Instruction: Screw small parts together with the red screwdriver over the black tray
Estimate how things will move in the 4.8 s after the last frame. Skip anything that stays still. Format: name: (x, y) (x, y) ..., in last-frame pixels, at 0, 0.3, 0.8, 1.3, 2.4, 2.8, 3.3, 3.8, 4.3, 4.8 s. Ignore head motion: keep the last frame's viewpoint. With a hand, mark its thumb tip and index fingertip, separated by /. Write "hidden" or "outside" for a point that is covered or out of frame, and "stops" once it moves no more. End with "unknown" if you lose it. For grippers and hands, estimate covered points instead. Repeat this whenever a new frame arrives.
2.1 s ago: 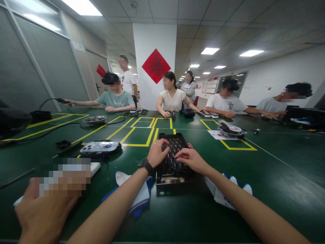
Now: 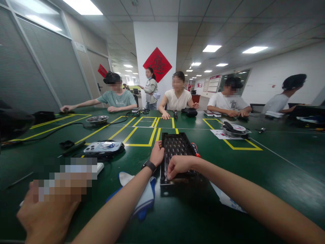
red and black screwdriver: (196, 150) (196, 150) (196, 150) (196, 150) (206, 147) (213, 148) (190, 134) (194, 139) (197, 141) (193, 140)
left hand: (163, 148)/(163, 142) (163, 148)/(163, 142) (163, 148)/(163, 142) (163, 148)/(164, 142) (163, 151)/(163, 143) (163, 154)/(164, 146) (170, 150)/(170, 143) (169, 150)/(170, 142) (182, 162)/(181, 162) (181, 164)/(180, 161)
right hand: (170, 180)/(168, 178) (170, 179)/(168, 178) (170, 178)/(169, 178) (170, 178)/(169, 178) (203, 148)/(204, 154) (209, 145)/(207, 151) (187, 135)/(180, 135) (189, 145)/(184, 140) (191, 146)/(185, 140) (189, 148)/(183, 142)

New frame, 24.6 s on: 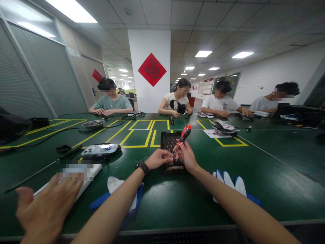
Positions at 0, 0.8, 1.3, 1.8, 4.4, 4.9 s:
red and black screwdriver: (182, 139) (185, 139) (195, 142) hidden (199, 149) (199, 149)
left hand: (174, 161)/(175, 159) (172, 157)/(174, 158) (163, 153)/(164, 147) (163, 152)/(164, 147) unknown
right hand: (182, 144)/(178, 140) (183, 142)/(179, 140) (195, 145)/(197, 149) (187, 149)/(188, 148) (180, 163)/(179, 163) (179, 163)/(179, 164)

